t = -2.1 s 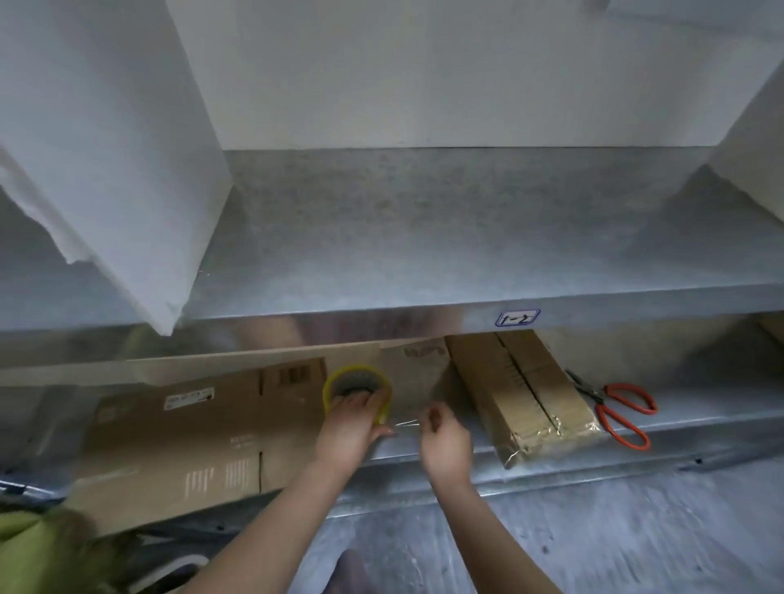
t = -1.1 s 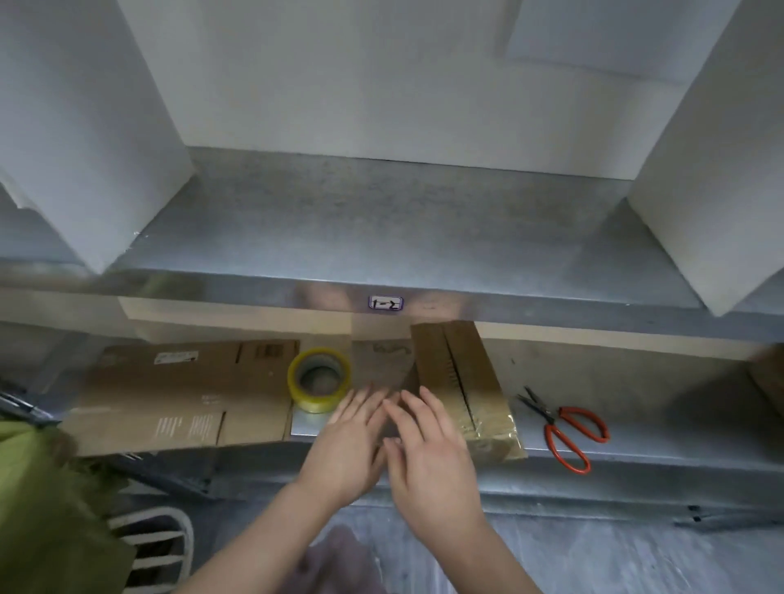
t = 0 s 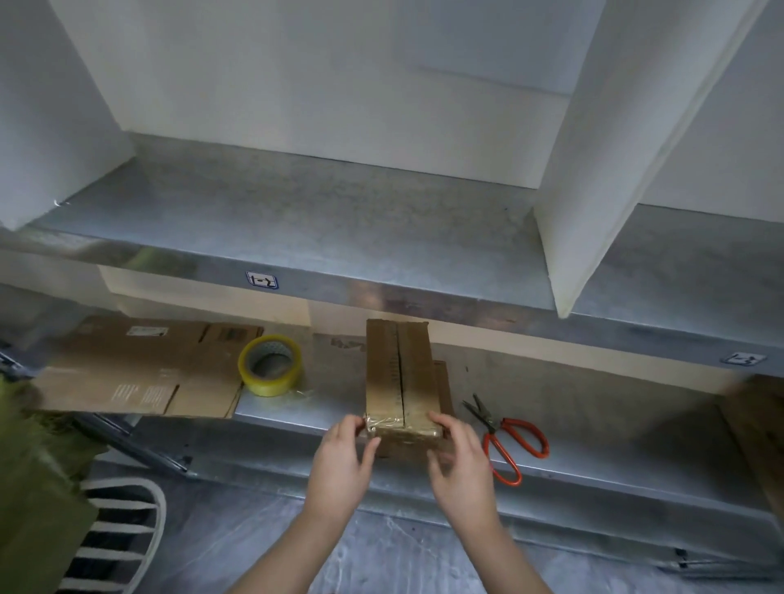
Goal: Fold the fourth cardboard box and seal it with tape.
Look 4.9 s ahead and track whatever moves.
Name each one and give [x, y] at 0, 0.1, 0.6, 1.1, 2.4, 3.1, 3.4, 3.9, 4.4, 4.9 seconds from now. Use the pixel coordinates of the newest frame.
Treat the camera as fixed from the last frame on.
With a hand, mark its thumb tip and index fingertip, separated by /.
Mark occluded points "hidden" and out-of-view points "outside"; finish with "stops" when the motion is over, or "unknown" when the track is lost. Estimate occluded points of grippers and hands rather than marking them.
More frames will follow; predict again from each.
yellow tape roll: [271, 365] [271, 365] [271, 365] [271, 365] [271, 365] [271, 365] [271, 365] [268, 364] [250, 366] [255, 399]
left hand: [380, 438]/[367, 425] [367, 445]/[364, 418] [382, 434]/[391, 397] [391, 443]/[392, 384] [369, 432]/[368, 365] [297, 408]/[298, 372] [252, 392]/[257, 356] [247, 392]/[265, 376] [237, 370]/[258, 350] [256, 426]/[263, 383]
right hand: [432, 454]/[426, 417] [452, 463]/[427, 416] [434, 445]/[436, 414] [385, 435]/[433, 398] [431, 396]/[463, 385] [374, 425]/[374, 395] [288, 403]/[292, 369] [301, 385]/[306, 380] [300, 379]/[303, 381] [321, 411]/[330, 412]

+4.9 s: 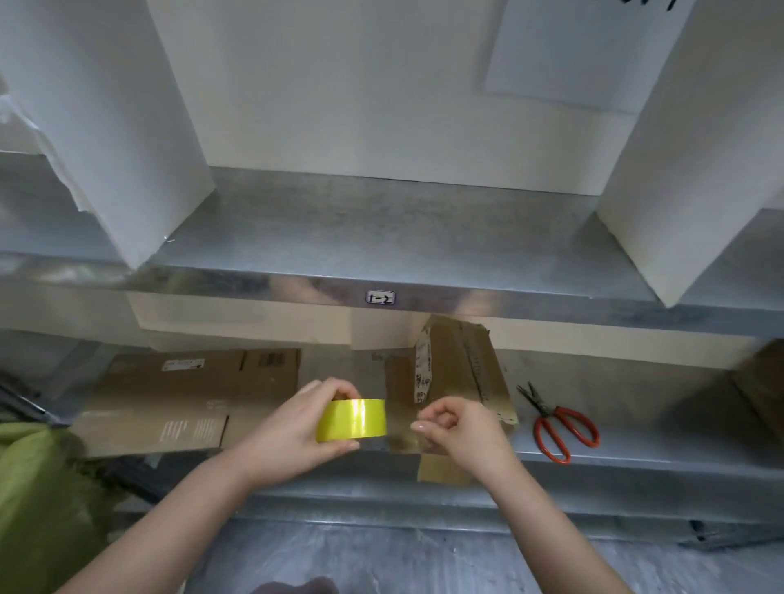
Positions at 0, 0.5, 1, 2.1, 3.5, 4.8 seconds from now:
yellow tape roll: [352, 419] [421, 429] [416, 412] [405, 421] [404, 426] [390, 434]
red-handled scissors: [556, 424] [556, 424] [556, 424] [556, 424] [553, 423] [495, 489]
left hand: [360, 445]/[360, 402] [448, 451]/[441, 398] [451, 433]/[438, 391] [438, 427]/[434, 372] [427, 432]/[414, 401] [416, 437]/[409, 407]
right hand: [411, 424]/[421, 424] [540, 432]/[554, 444] [559, 414]/[570, 425] [506, 417]/[511, 403] [566, 438]/[570, 412] [475, 519]/[500, 483]

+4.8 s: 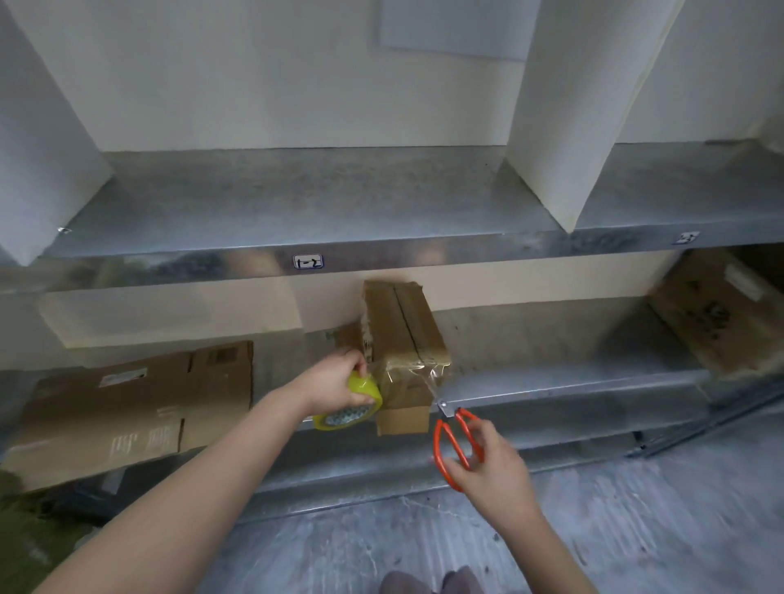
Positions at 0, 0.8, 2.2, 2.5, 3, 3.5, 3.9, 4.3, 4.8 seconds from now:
yellow tape roll: [348, 402] [341, 397] [339, 395] [339, 399] [339, 413] [345, 417] [333, 410] [322, 391] [296, 379]
red-handled scissors: [451, 431] [401, 448] [399, 446] [497, 446] [498, 377] [494, 371] stops
left hand: [373, 399]/[363, 373] [366, 393]/[361, 358] [363, 395]/[358, 365] [365, 399]/[358, 372] [373, 403]/[358, 377] [383, 403]/[367, 378] [365, 404]/[350, 380] [342, 398]/[337, 374] [310, 389]/[307, 361]
right hand: [433, 459]/[454, 424] [383, 451]/[387, 458] [385, 455]/[403, 442] [487, 472]/[501, 438] [498, 390]/[505, 364] [479, 396]/[473, 361] [428, 400]/[418, 365] [413, 406]/[407, 367] [403, 401]/[401, 366]

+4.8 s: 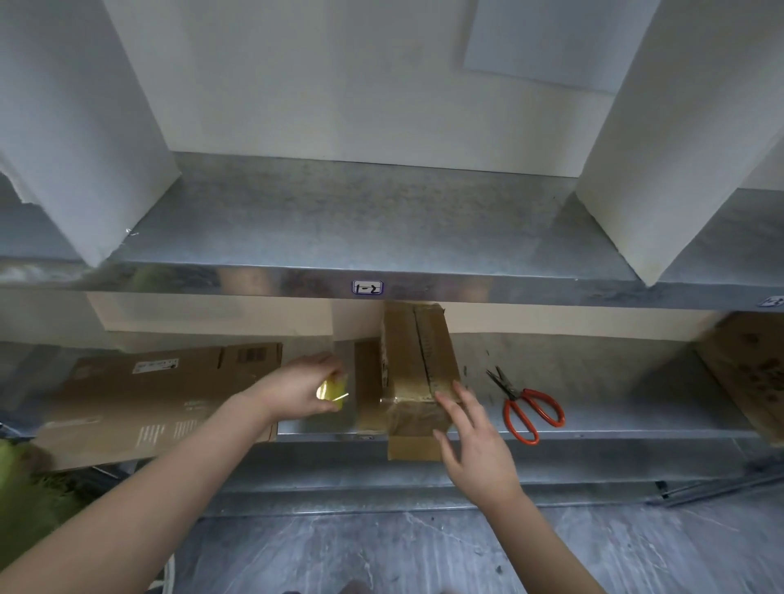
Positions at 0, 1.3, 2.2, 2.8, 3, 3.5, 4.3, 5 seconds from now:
yellow tape roll: [323, 389] [283, 393] [287, 394] [281, 391] stops
left hand: [340, 404]/[339, 375] [310, 417]/[303, 368] [289, 420]/[299, 389] [300, 420]/[300, 376] [349, 423]/[350, 374] [428, 412]/[415, 375] [393, 399]/[417, 374] [421, 392]/[417, 367]
right hand: [434, 429]/[435, 391] [321, 411]/[331, 421] [340, 409]/[342, 420] [315, 420]/[327, 397] [353, 422]/[361, 386] [463, 420]/[464, 389] [473, 409]/[461, 384] [453, 396]/[463, 381]

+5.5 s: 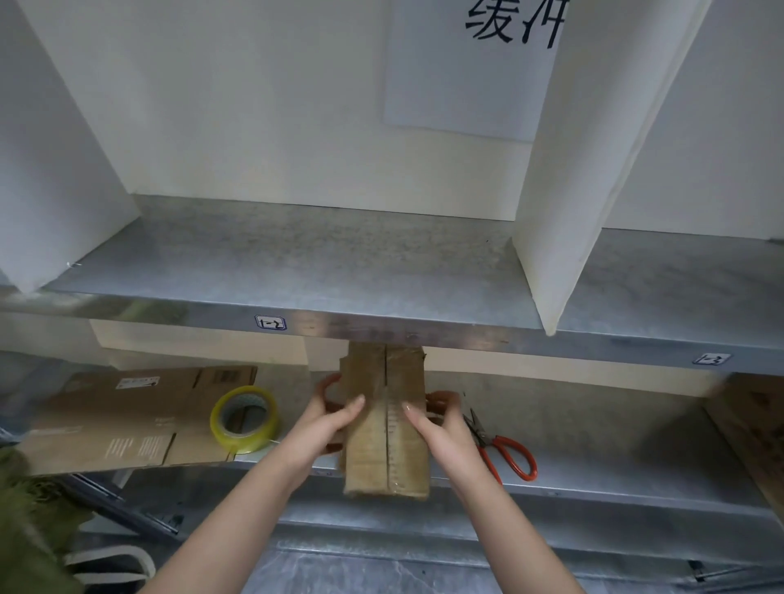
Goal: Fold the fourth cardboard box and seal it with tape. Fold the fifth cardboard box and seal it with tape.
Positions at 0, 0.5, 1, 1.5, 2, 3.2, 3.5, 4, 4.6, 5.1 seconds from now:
small narrow cardboard box: [386, 420] [375, 415] [382, 420] [390, 428] [641, 484] [743, 444] [755, 451] stops
left hand: [370, 399]/[350, 377] [359, 388]/[355, 363] [369, 487]/[347, 439] [329, 490]/[331, 427] [622, 592]/[597, 494] outside/[730, 452] [759, 537]/[735, 476] [485, 549]/[474, 477] [116, 498]/[120, 444] [46, 445]/[57, 406]
right hand: [399, 406]/[426, 390] [408, 393]/[427, 377] [386, 498]/[418, 427] [390, 491]/[426, 442] outside/[715, 541] outside outside [539, 552]/[533, 491] [187, 491]/[201, 443] [148, 460]/[168, 430]

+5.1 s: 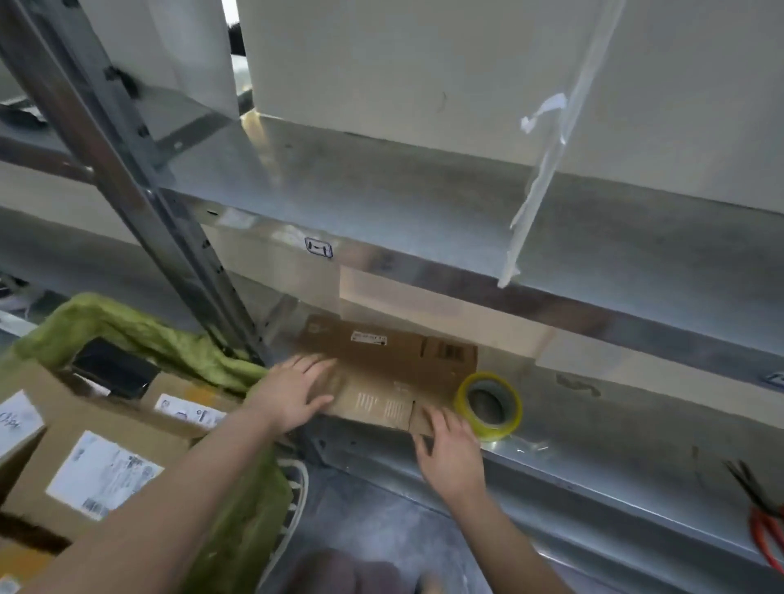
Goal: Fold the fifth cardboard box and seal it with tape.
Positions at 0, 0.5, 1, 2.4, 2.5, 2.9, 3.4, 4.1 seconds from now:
wide cardboard box with barcode label: [380, 374] [378, 377] [383, 377] [601, 435] [638, 463] [726, 493] [739, 491] [745, 494]
left hand: [334, 390]/[333, 353] [318, 367]/[322, 336] [315, 370]/[317, 332] [540, 437]/[510, 360] [581, 465]/[543, 384] [687, 507]/[626, 408] [688, 491]/[667, 446] [689, 485]/[684, 473]
right hand: [417, 429]/[424, 401] [431, 415]/[450, 396] [430, 424]/[466, 415] [741, 548]/[766, 512] outside outside outside outside

